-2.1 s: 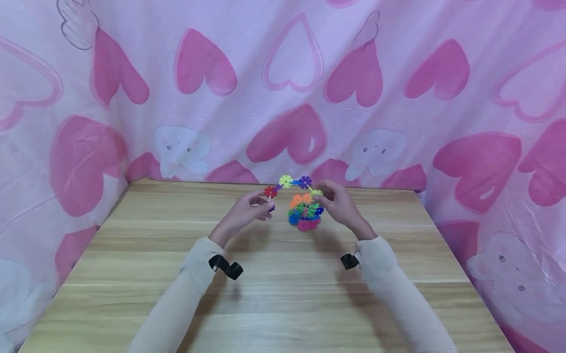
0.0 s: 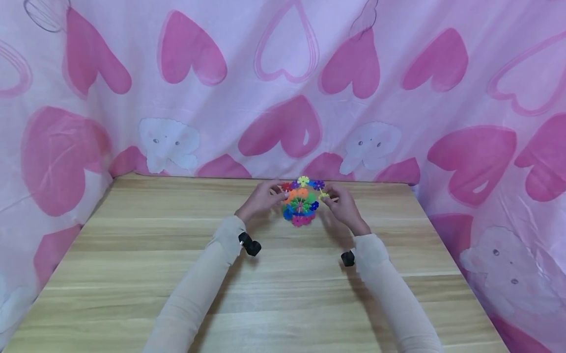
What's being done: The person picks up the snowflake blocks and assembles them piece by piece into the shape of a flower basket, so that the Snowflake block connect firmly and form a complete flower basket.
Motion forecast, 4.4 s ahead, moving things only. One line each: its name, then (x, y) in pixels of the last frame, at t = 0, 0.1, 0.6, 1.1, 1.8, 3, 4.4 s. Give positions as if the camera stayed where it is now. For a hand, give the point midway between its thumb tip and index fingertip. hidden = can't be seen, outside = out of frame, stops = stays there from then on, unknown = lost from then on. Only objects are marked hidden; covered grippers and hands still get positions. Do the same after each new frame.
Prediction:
left hand: (290, 190) (290, 190) (292, 190) (293, 189) (293, 190) (282, 201) (280, 205)
right hand: (323, 196) (323, 197) (324, 205) stops

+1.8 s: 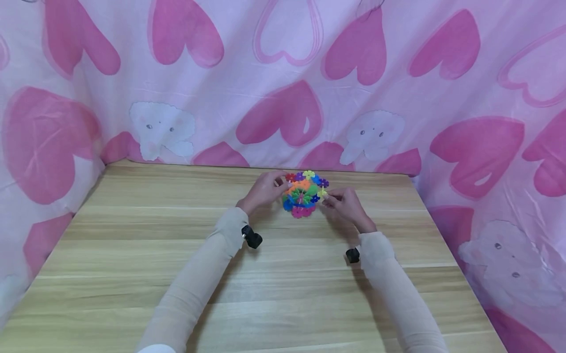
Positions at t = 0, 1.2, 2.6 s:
left hand: (292, 181) (281, 193) (279, 196)

